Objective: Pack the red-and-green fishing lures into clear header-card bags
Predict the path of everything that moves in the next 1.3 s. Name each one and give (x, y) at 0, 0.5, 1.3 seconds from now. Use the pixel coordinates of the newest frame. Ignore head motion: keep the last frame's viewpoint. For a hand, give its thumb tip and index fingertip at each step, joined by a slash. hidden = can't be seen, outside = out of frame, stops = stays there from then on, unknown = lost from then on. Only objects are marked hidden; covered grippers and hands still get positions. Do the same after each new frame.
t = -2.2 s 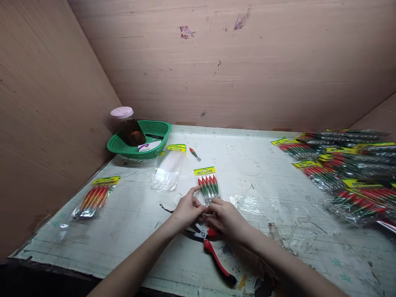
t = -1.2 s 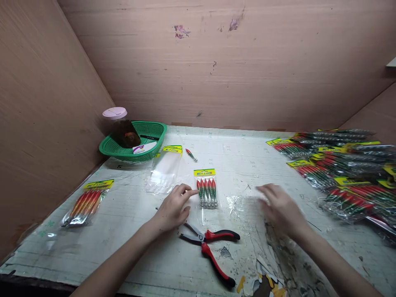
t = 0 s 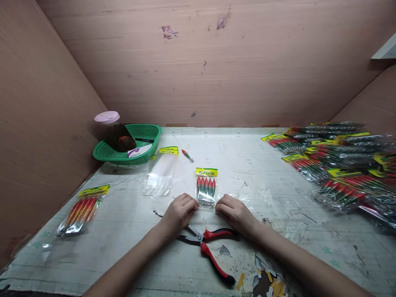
left hand: (194, 207)/(197, 213) (195, 197)/(194, 203) (195, 195)/(189, 186)
right hand: (219, 209)/(218, 215) (216, 196)/(217, 203) (212, 190)/(216, 197)

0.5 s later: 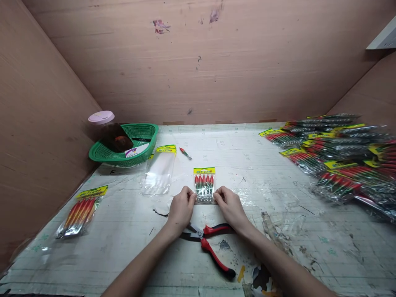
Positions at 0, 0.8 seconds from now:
left hand: (194, 194)/(193, 200) (194, 192)/(188, 184)

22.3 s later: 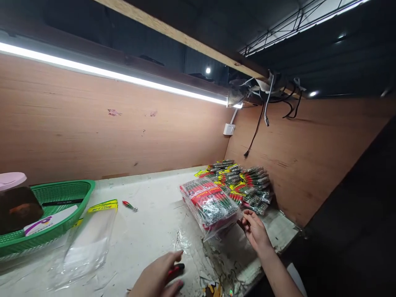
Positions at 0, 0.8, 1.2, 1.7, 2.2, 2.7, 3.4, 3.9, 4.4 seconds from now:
large clear bag of red-labelled lure packs: hidden (183, 208) (154, 222) (154, 223) (154, 224) (154, 223) (155, 215) (160, 219) (169, 211)
left hand: (177, 276)/(185, 256) (156, 231)/(147, 237) (124, 260)/(113, 268) (139, 268)/(139, 281) (149, 258)/(152, 268) (149, 259)/(148, 275) (132, 251)/(127, 260) (132, 262)/(133, 273) (121, 281)/outside

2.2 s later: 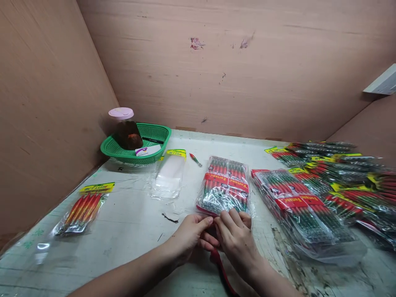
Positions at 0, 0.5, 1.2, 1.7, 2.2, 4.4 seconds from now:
large clear bag of red-labelled lure packs: (225, 188) (226, 187) (233, 182) (233, 186) (243, 181) (260, 213)
left hand: (218, 217)/(218, 225) (218, 218)/(213, 228) (202, 202)/(197, 207) (200, 209)/(199, 217) (190, 217)/(186, 232) (233, 230)/(244, 223)
right hand: (219, 222)/(216, 231) (220, 219)/(218, 228) (241, 192)/(234, 198) (208, 206)/(208, 210) (289, 150)/(285, 158) outside

